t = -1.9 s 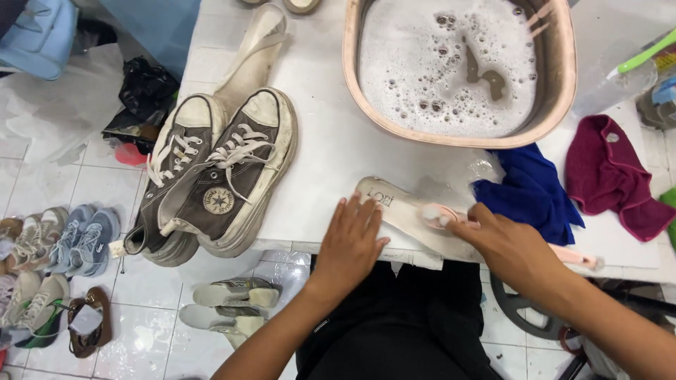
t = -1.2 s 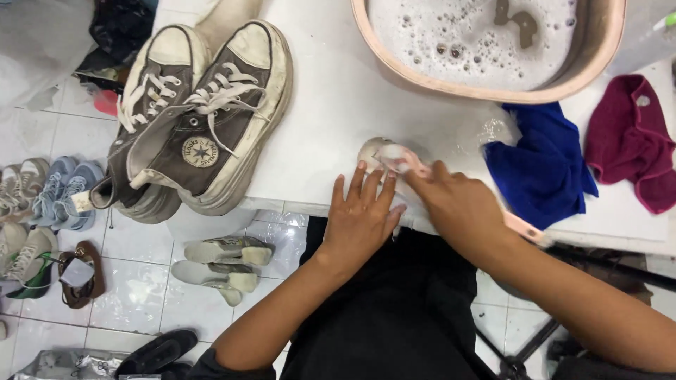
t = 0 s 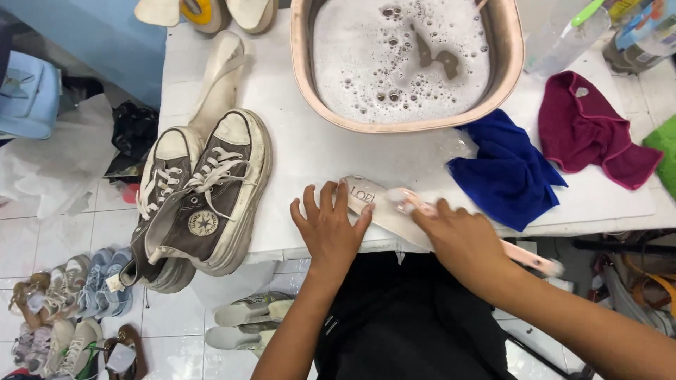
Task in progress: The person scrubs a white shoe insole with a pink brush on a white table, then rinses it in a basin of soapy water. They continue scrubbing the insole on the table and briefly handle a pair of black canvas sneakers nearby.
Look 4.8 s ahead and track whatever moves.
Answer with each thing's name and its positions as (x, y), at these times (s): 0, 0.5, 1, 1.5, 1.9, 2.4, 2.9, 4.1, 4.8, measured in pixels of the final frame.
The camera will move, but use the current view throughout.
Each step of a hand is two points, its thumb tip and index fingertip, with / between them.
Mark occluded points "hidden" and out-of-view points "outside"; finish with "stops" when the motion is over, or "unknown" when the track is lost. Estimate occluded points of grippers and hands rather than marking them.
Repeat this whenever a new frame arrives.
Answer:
white shoe insole with printed logo: (401, 216) (405, 218) (403, 216) (418, 244) (442, 220) (409, 191) (405, 190) (407, 190) (402, 183)
pink scrub brush: (473, 232) (494, 247) (483, 241) (450, 223) (496, 186) (447, 204) (430, 204) (506, 225) (415, 247)
left hand: (371, 205)/(343, 187) (382, 211)/(343, 185) (384, 224)/(342, 184) (378, 228)/(344, 183) (391, 227)/(389, 167) (358, 210)/(360, 184) (353, 210)/(356, 183) (352, 212)/(355, 185) (353, 220)/(347, 201)
right hand: (439, 224)/(416, 209) (448, 233)/(431, 220) (446, 235)/(420, 228) (420, 224)/(394, 218) (472, 189)/(435, 185) (426, 202)/(401, 205) (410, 206)/(391, 211) (470, 217)/(444, 208) (408, 225)/(386, 210)

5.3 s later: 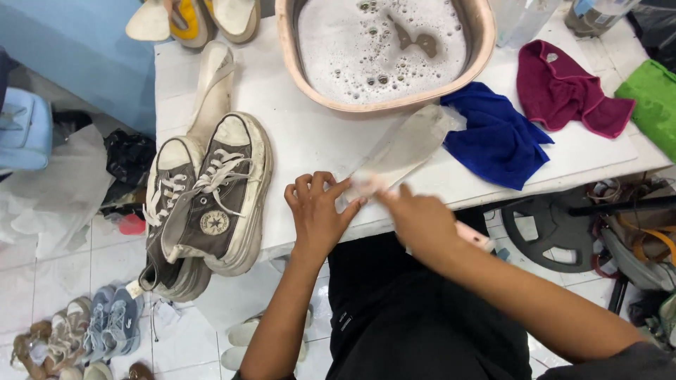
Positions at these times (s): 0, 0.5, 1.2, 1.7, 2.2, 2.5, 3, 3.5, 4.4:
pink scrub brush: (423, 213) (413, 204) (446, 194) (459, 210) (462, 219) (467, 201) (443, 226) (487, 199) (436, 203)
left hand: (359, 205)/(349, 188) (359, 203)/(349, 194) (357, 207)/(350, 202) (357, 209)/(347, 192) (356, 208)/(347, 195) (356, 209)/(349, 197) (354, 210)/(346, 182) (357, 211)/(354, 187) (356, 208)/(358, 202)
right hand: (413, 200)/(388, 186) (403, 183)/(381, 176) (413, 193)/(388, 176) (421, 215)/(399, 195) (428, 216)/(407, 195) (446, 194)/(427, 181) (408, 222)/(390, 203) (451, 196)/(425, 177) (430, 180)/(403, 170)

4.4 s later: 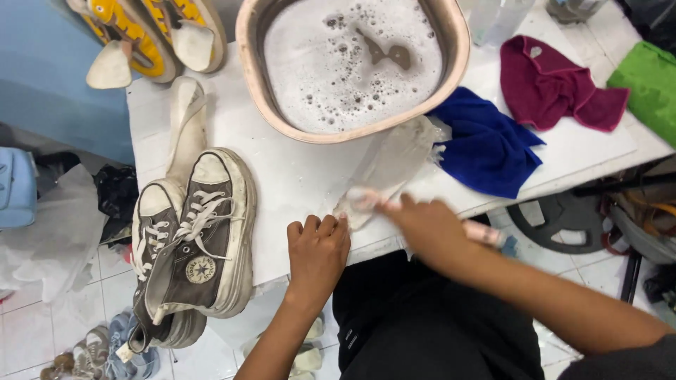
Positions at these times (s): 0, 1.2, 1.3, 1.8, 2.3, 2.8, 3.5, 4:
pink scrub brush: (426, 218) (411, 225) (424, 205) (409, 221) (440, 229) (431, 232) (466, 189) (506, 197)
left hand: (343, 232)/(345, 225) (351, 240)/(344, 228) (352, 241)/(345, 230) (354, 246)/(344, 234) (343, 222)/(346, 204) (346, 234)/(352, 199) (345, 236)/(350, 201) (367, 230)/(353, 197)
right hand: (417, 196)/(389, 186) (390, 218)/(365, 206) (393, 212)/(364, 197) (377, 222)/(354, 213) (420, 219)/(394, 209) (404, 228)/(381, 215) (437, 184)/(420, 174) (476, 179)/(465, 164)

